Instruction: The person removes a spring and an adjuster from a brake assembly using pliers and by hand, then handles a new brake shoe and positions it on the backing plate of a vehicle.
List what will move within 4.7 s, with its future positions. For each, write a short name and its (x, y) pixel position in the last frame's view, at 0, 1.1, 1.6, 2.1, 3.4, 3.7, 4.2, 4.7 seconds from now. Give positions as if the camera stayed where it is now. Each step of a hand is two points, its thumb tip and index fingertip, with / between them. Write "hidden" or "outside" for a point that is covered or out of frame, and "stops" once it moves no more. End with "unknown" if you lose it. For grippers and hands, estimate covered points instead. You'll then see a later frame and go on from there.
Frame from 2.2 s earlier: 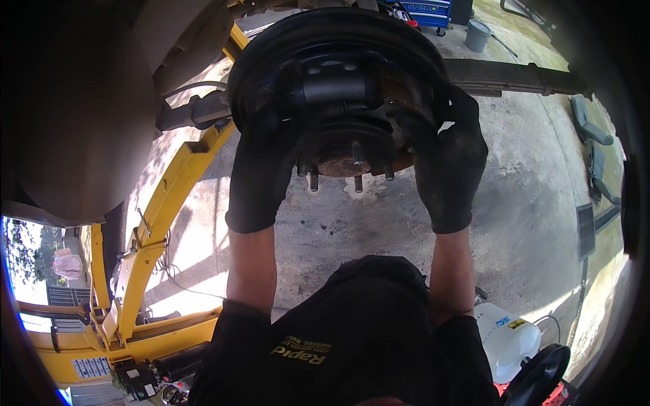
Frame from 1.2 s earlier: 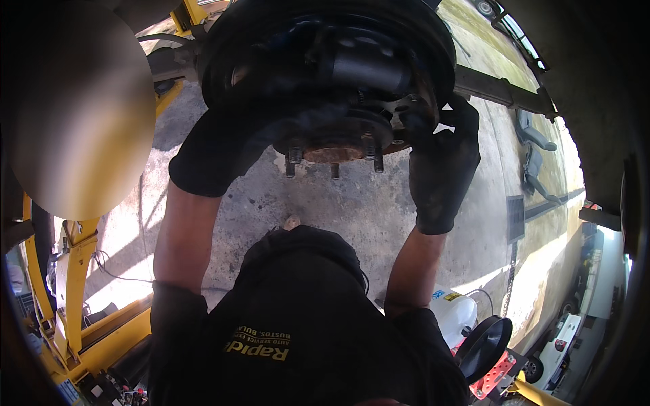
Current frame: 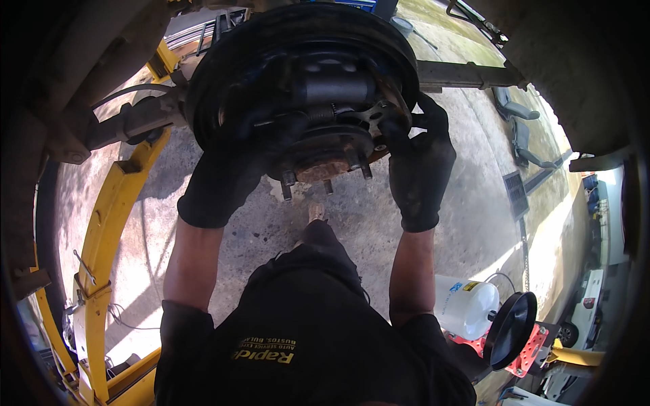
brake adjuster strut with spring: (325, 113) (298, 110) (304, 109) (323, 112) (337, 112) (337, 112) (347, 110) (344, 113)
left hand: (288, 122)/(287, 100) (259, 121)/(261, 105) (277, 115)/(292, 88) (274, 138)/(294, 109) (322, 116)/(334, 88) (319, 124)/(330, 96) (318, 124)/(325, 96) (328, 112)/(336, 76)

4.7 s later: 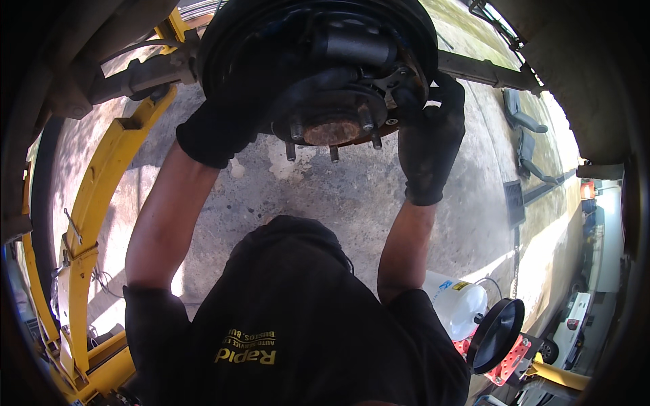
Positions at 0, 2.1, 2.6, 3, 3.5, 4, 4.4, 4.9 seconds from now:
brake adjuster strut with spring: (361, 74) (330, 79) (314, 84) (273, 73) (280, 68) (318, 82) (308, 88) (290, 86)
brake shoe with metal lever: (411, 79) (404, 87) (401, 87) (399, 83) (391, 80) (396, 92) (386, 92) (384, 90)
left hand: (344, 70)/(357, 39) (287, 91)/(287, 69) (261, 97)/(268, 80) (228, 91)/(236, 68) (248, 87)/(259, 69) (275, 85)/(280, 83) (268, 96)/(274, 80) (254, 116)/(257, 70)
right hand: (399, 88)/(430, 75) (394, 93)/(429, 79) (397, 94)/(432, 77) (393, 89)/(437, 73) (387, 87)/(431, 72) (387, 108)/(423, 91) (394, 106)/(408, 97) (396, 107)/(413, 87)

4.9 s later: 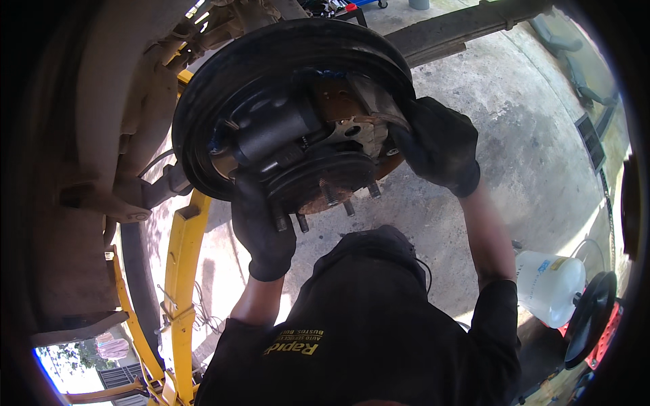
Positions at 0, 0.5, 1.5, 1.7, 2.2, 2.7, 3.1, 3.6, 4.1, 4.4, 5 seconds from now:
brake adjuster strut with spring: (284, 158) (258, 156) (266, 151) (280, 145) (303, 141) (325, 152) (336, 167) (329, 186) stops
brake shoe with metal lever: (371, 120) (359, 120) (361, 117) (367, 112) (384, 109) (413, 98) (437, 102) (454, 104) (460, 100) (455, 95) (449, 102)
left hand: (267, 197)/(244, 164) (255, 181)/(232, 148) (262, 189)/(250, 152) (262, 183)/(248, 152) (273, 186)/(252, 157) (272, 177)/(278, 157) (289, 190)/(284, 175) (292, 196)/(284, 199) (286, 194)/(276, 185) (292, 202)/(276, 174) (290, 195)/(280, 180)
right hand: (394, 130)/(400, 99) (386, 126)/(395, 96) (389, 124)/(393, 96) (391, 125)/(392, 102) (402, 124)/(402, 102) (419, 129)/(413, 119) (426, 143)/(426, 127) (429, 141)/(434, 125) (429, 137)/(438, 125) (429, 138)/(437, 130) (425, 140)/(431, 123)

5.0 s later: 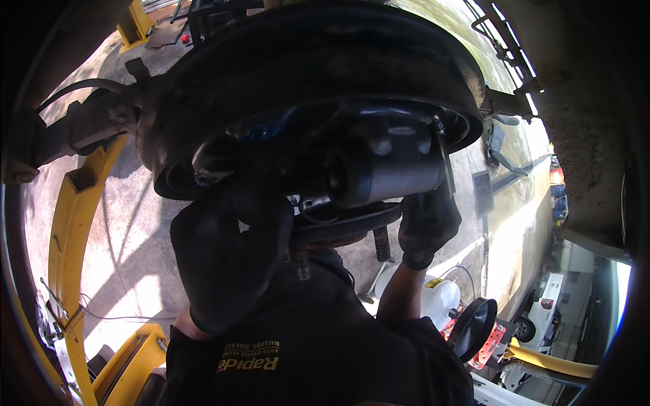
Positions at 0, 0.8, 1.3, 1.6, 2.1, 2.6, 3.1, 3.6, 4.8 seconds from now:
brake adjuster strut with spring: (310, 203) (301, 203) (296, 201) (293, 202) (298, 202) (299, 200) (304, 201) stops
brake shoe with metal lever: (447, 167) (439, 166) (436, 166) (435, 166) (436, 167) (436, 166) (449, 164) (439, 175) (400, 139)
left hand: (277, 211)/(269, 188) (261, 225)/(255, 201) (256, 215)/(265, 187) (259, 220)/(260, 193) (269, 220)/(266, 183) (268, 218)/(272, 187) (225, 246)/(229, 234) (243, 240)/(247, 238) (268, 271)/(266, 270)
right hand: (408, 185)/(422, 174) (404, 188)/(416, 173) (405, 187)/(416, 172) (405, 187)/(416, 171) (406, 188)/(416, 171) (405, 185)/(416, 172) (414, 184)/(419, 177) (415, 190)/(412, 181) (362, 296)/(358, 297)

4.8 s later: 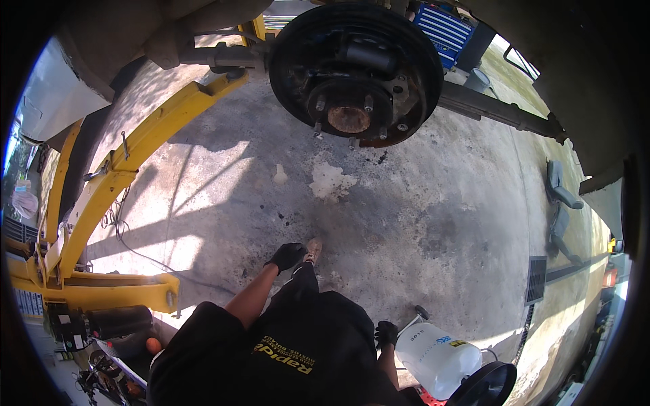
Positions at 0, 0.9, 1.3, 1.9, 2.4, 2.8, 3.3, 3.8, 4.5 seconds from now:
black-handled screwdriver: hidden hidden hidden (112, 295) (68, 277) (68, 265) (64, 262) (69, 273) (68, 285)
small metal hold-down pin: hidden (274, 293) (221, 288) hidden hidden hidden hidden hidden hidden
left hand: (303, 252)/(302, 253) (264, 313)/(267, 311) (226, 287)/(225, 275) (118, 301)/(124, 292) (69, 278)/(70, 272) (68, 264)/(67, 259) (67, 257)/(65, 261) (72, 279)/(73, 278) (73, 280)/(72, 276)
right hand: (380, 324)/(377, 324) (392, 306)/(389, 301) (285, 262)/(277, 255) (124, 312)/(115, 301) (192, 279)/(184, 264) (224, 275)/(221, 259) (231, 279)/(228, 264) (252, 282)/(251, 268) (263, 288)/(262, 275)

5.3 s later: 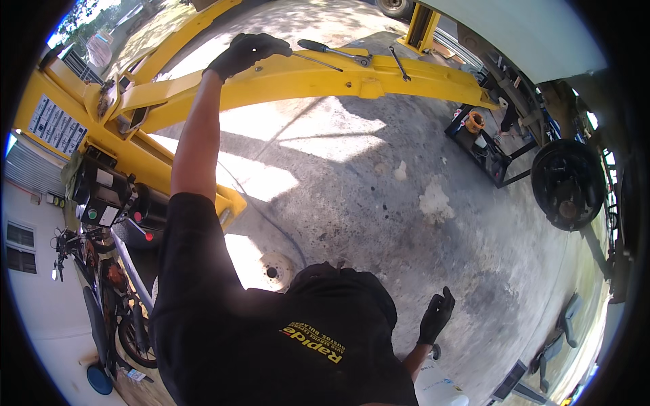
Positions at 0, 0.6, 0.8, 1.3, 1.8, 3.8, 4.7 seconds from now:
curved new brake shoe: hidden hidden hidden hidden outside outside (562, 239)
left hand: (274, 52)/(285, 50) (288, 52)/(295, 50) (291, 51)/(293, 38) (378, 223)/(384, 222) (327, 224)/(323, 219) (397, 384)/(400, 373) (520, 229)/(534, 196)
right hand: (439, 297)/(446, 288) (437, 297)/(444, 288) (435, 298)/(441, 290) (358, 362)/(356, 364) (310, 354)/(304, 352) (370, 405)/outside (513, 278)/(526, 270)

